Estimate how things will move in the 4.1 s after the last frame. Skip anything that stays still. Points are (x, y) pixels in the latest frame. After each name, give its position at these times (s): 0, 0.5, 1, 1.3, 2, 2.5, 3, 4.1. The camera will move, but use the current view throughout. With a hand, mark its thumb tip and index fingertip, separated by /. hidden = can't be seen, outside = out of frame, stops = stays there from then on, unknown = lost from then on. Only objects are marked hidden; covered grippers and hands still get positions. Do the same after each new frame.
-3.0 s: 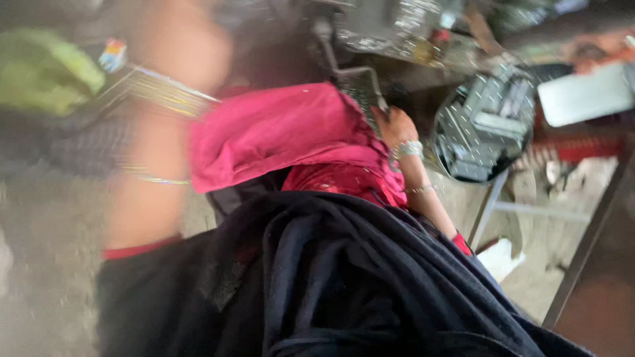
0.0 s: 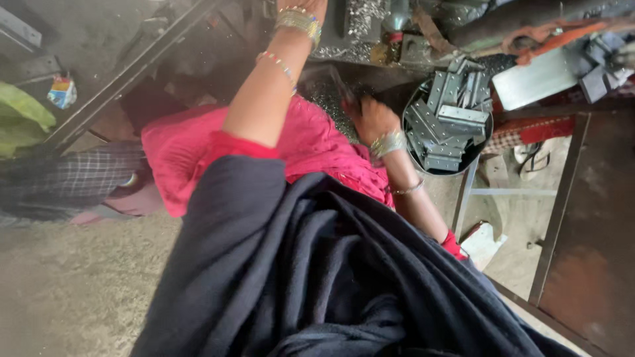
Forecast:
bent metal crank handle: (335, 75) (330, 81) (330, 76) (326, 80) (339, 77) (349, 75) (350, 85) (334, 79)
right hand: (343, 108)/(362, 113) (349, 118)/(360, 111) (340, 109)/(356, 110) (340, 119)/(357, 111) (344, 89)/(365, 85) (350, 97)/(367, 88) (349, 108)/(368, 105) (341, 115)/(360, 112)

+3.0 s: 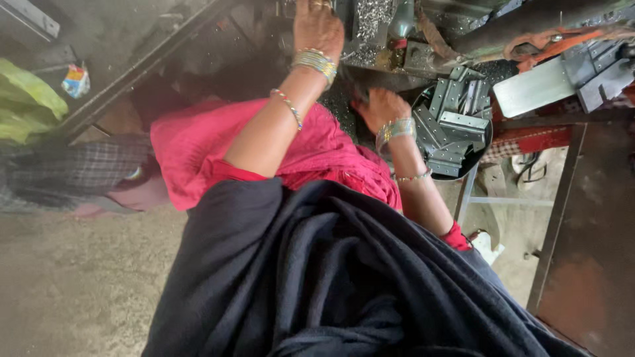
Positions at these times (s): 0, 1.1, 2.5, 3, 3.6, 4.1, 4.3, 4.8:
bent metal crank handle: (354, 88) (339, 82) (341, 80) (352, 81) (347, 83) (339, 77) (353, 74) (335, 82)
right hand: (353, 110)/(371, 108) (345, 117)/(364, 115) (349, 119)/(363, 115) (353, 103)/(370, 91) (352, 103)/(368, 95) (345, 111)/(363, 109) (352, 96)/(373, 93) (345, 120)/(361, 116)

